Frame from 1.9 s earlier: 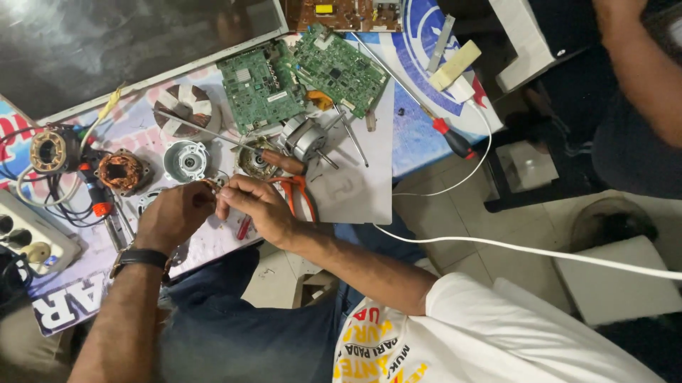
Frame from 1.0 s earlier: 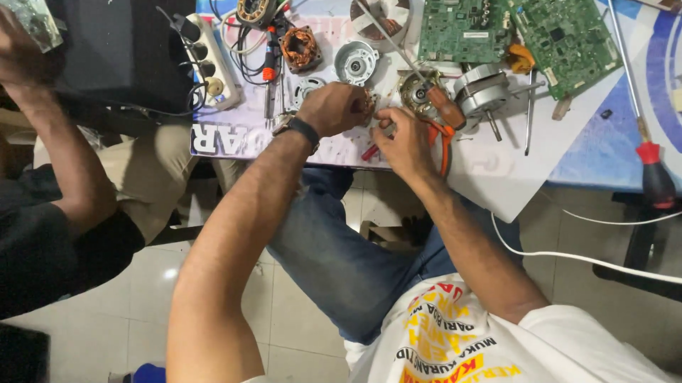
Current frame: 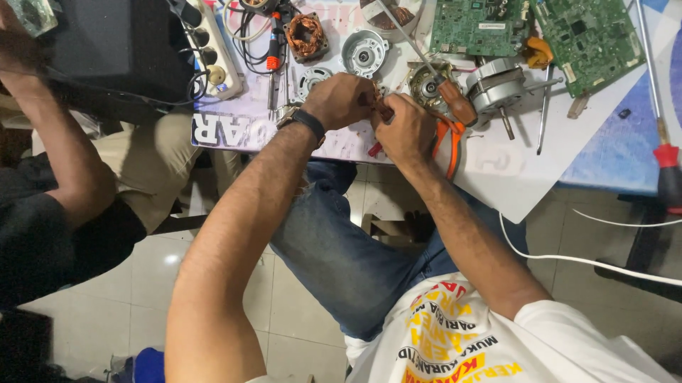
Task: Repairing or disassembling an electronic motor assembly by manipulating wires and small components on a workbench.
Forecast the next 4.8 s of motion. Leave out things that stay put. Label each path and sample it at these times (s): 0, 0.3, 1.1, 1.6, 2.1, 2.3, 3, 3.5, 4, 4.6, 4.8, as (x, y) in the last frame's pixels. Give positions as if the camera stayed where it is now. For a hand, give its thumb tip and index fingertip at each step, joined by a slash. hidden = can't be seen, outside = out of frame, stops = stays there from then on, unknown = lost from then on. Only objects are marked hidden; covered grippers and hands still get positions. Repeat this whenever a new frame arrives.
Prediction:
left hand: (371, 110)/(369, 104) (369, 109)/(366, 105) (376, 111)/(362, 107) (371, 108)/(373, 105) (373, 112)/(371, 106) (372, 110)/(371, 105) (369, 111)/(364, 112) (362, 104)/(361, 100) (355, 101)/(359, 102) stops
right hand: (375, 112)/(382, 114) (379, 117)/(384, 121) (374, 87)/(371, 90) (374, 127)/(373, 130) (382, 132)/(375, 129) (386, 132)/(376, 127) (393, 135)/(381, 131) (394, 126)/(385, 120) (384, 120)/(378, 126) (365, 131)/(358, 137) (363, 129)/(357, 134)

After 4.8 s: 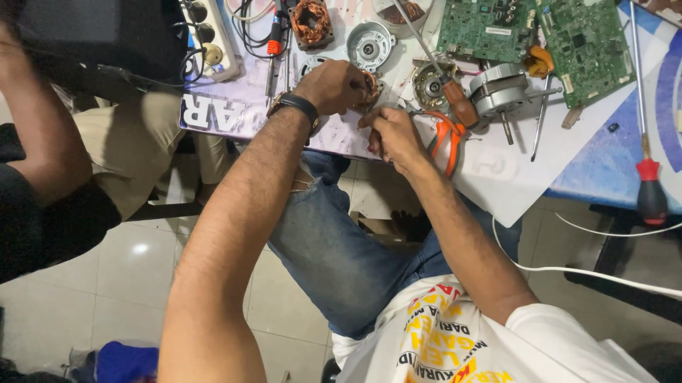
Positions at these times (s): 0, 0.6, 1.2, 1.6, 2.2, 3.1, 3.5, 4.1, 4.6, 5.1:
small copper-wound motor stator: (365, 90) (370, 88) (378, 83) (367, 94) (361, 88) (366, 91) stops
left hand: (360, 93)/(361, 100) (371, 96)/(366, 107) (382, 93)/(376, 98) (368, 74)/(378, 65) (381, 64)/(392, 63) (360, 104)/(366, 98) (364, 107)/(369, 102) (360, 96)/(368, 99) (360, 98)/(364, 96) (360, 100)/(362, 100)
right hand: (367, 123)/(361, 127) (372, 112)/(371, 124) (373, 106)/(380, 100) (381, 117)/(382, 101) (371, 101)/(373, 97) (393, 93)/(389, 84) (380, 88)/(371, 76) (369, 55)/(368, 51) (404, 61)/(404, 63) (405, 73)/(405, 73)

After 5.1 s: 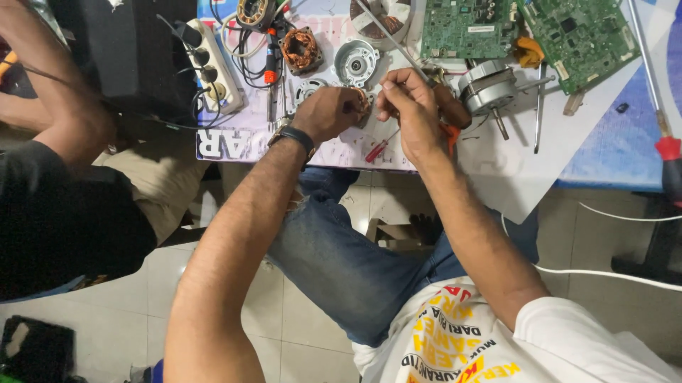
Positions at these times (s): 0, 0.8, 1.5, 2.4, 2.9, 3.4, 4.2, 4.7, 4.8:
right hand: (384, 86)/(384, 85) (377, 107)/(380, 110) (372, 127)/(375, 119) (387, 120)/(380, 114) (377, 123)/(378, 119) (370, 129)/(365, 123) (353, 124)/(364, 110) (370, 129)/(374, 110) (364, 129)/(369, 115)

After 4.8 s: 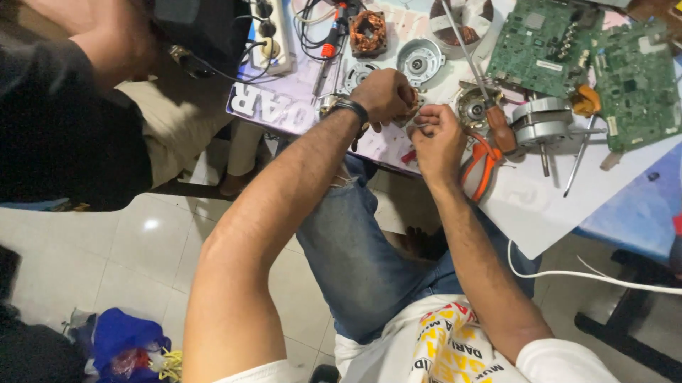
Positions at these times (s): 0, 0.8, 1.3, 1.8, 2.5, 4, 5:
left hand: (402, 103)/(409, 105) (434, 64)/(439, 63) (399, 103)/(407, 104) (400, 110)/(397, 110) (399, 113)/(398, 112) (399, 107)/(395, 110) (398, 105)/(394, 108)
right hand: (410, 127)/(421, 115) (406, 120)/(413, 111) (431, 113)/(423, 102) (422, 128)/(427, 118) (424, 111)/(426, 109) (415, 128)/(409, 125) (418, 136)/(415, 127)

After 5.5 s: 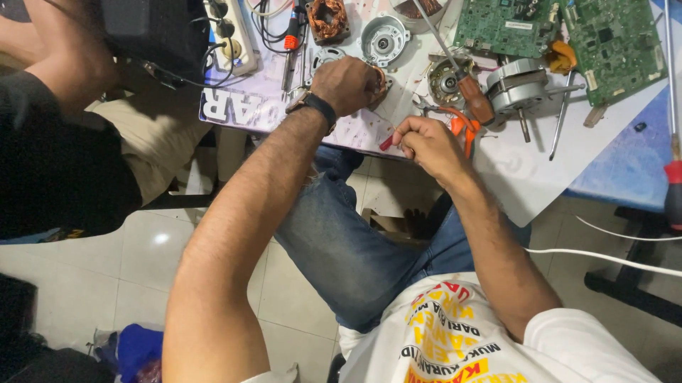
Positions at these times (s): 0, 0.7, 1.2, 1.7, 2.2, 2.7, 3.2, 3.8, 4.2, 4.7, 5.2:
left hand: (364, 89)/(365, 95) (368, 100)/(367, 97) (362, 93)/(360, 100) (368, 98)/(370, 93) (376, 89)/(366, 92) (368, 87)/(364, 95) (366, 87)/(368, 90) (402, 87)/(396, 89) (379, 68)/(376, 72) (366, 87)/(369, 96) (363, 88)/(366, 95)
right hand: (408, 144)/(396, 144) (407, 93)/(398, 100) (409, 96)/(412, 104) (423, 106)/(415, 110) (431, 112)/(426, 104) (389, 134)/(392, 131) (432, 93)/(433, 86) (405, 97)/(408, 90) (401, 110)/(401, 114) (400, 105)/(400, 111) (404, 109)/(403, 116)

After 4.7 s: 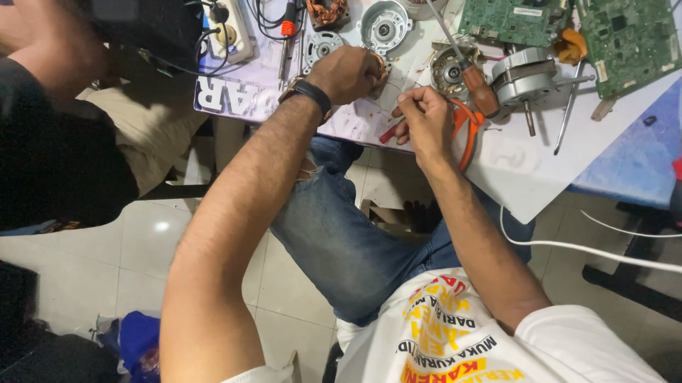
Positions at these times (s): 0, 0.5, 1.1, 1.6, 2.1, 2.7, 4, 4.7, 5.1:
left hand: (366, 77)/(369, 86) (362, 77)/(366, 85) (366, 78)/(369, 86) (367, 78)/(373, 79) (370, 81)/(376, 81) (369, 95)/(377, 88) (368, 87)/(368, 102) (365, 97)/(370, 94) (355, 94)/(369, 91)
right hand: (401, 97)/(401, 102) (406, 101)/(404, 108) (411, 93)/(414, 97) (400, 90)/(402, 95) (396, 91)/(398, 96) (390, 109)/(394, 113) (379, 104)/(391, 116) (397, 102)/(400, 106) (390, 98)/(393, 103)

